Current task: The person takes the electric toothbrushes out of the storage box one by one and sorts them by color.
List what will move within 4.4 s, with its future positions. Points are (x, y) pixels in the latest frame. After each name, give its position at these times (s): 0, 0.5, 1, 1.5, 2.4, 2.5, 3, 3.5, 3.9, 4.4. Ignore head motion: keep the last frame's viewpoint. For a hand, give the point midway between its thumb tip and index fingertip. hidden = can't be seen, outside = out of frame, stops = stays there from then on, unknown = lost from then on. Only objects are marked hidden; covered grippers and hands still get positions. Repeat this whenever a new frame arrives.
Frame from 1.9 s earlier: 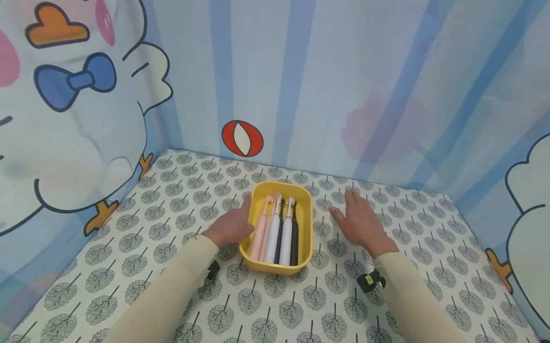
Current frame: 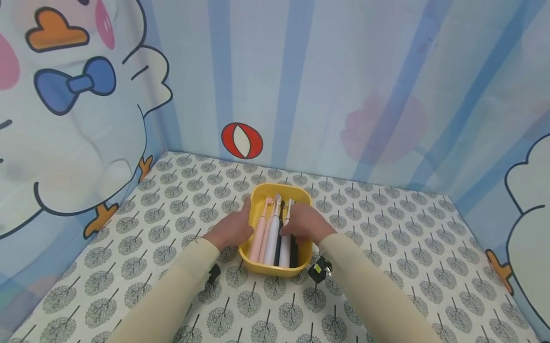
white electric toothbrush: (285, 240) (285, 240) (286, 242) (286, 243) (289, 239) (290, 237) (293, 231) (299, 217) (307, 204) (326, 192)
right hand: (285, 228) (284, 232) (283, 232) (284, 231) (282, 230) (282, 229) (288, 224) (295, 214) (304, 204) (322, 191)

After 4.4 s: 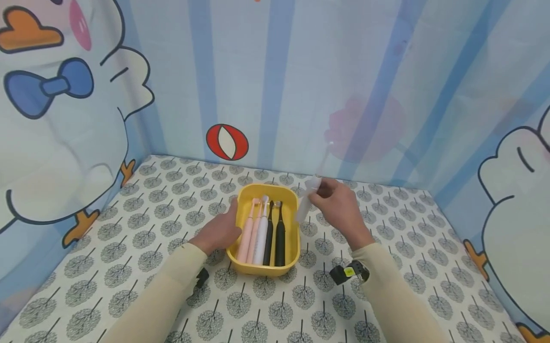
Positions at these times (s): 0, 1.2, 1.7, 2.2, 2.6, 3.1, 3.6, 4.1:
right hand: (307, 189) (315, 193) (313, 197) (312, 198) (313, 198) (313, 197) (317, 195) (319, 193)

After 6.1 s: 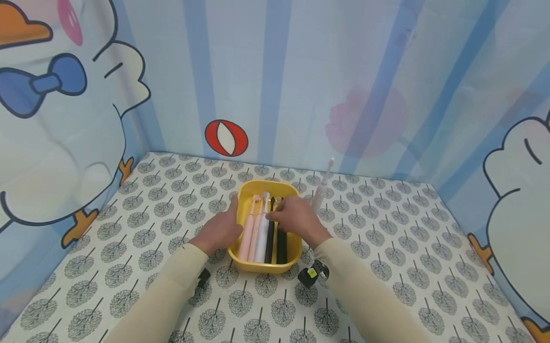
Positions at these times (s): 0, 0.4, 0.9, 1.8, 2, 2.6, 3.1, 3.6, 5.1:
white electric toothbrush: (262, 231) (262, 231) (262, 231) (261, 233) (261, 233) (261, 232) (262, 230) (265, 225) (274, 205)
right hand: (271, 217) (267, 221) (263, 224) (262, 226) (262, 226) (263, 227) (263, 227) (265, 224) (275, 199)

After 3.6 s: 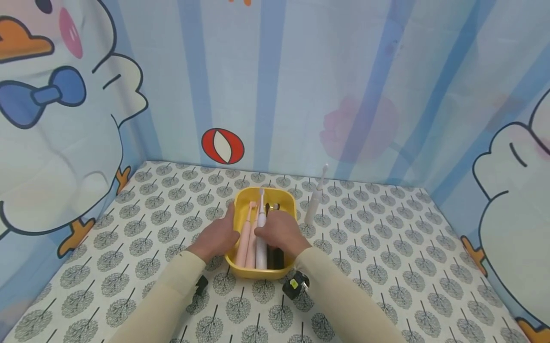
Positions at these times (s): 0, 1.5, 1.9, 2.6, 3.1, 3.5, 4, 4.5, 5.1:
white electric toothbrush: (261, 231) (271, 210) (281, 204) (301, 200) (315, 198) (317, 202) (316, 205) stops
right hand: (261, 229) (271, 204) (280, 201) (299, 198) (312, 197) (316, 201) (314, 205) (312, 207) (311, 210)

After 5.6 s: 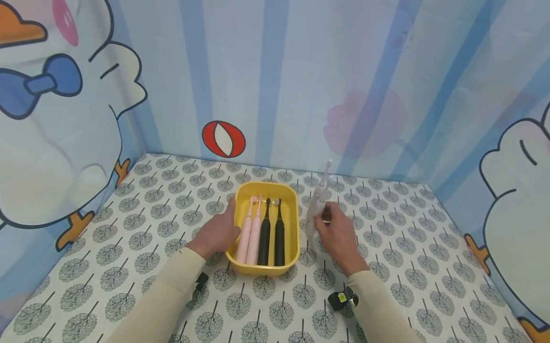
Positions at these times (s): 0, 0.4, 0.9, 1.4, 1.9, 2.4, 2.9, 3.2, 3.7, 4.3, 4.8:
right hand: (313, 208) (313, 208) (315, 209) (322, 208) (315, 208) (305, 206) (295, 205) (287, 203) (280, 215) (280, 218) (275, 220)

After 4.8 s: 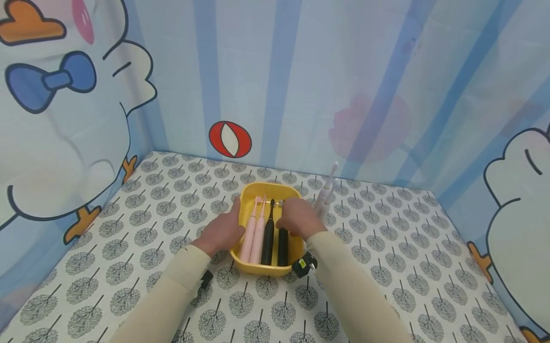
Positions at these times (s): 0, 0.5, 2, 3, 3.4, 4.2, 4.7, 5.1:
black electric toothbrush: (283, 236) (283, 236) (283, 237) (282, 237) (283, 237) (283, 232) (282, 221) (284, 210)
right hand: (280, 221) (279, 224) (278, 225) (277, 224) (277, 224) (280, 219) (282, 213) (282, 203)

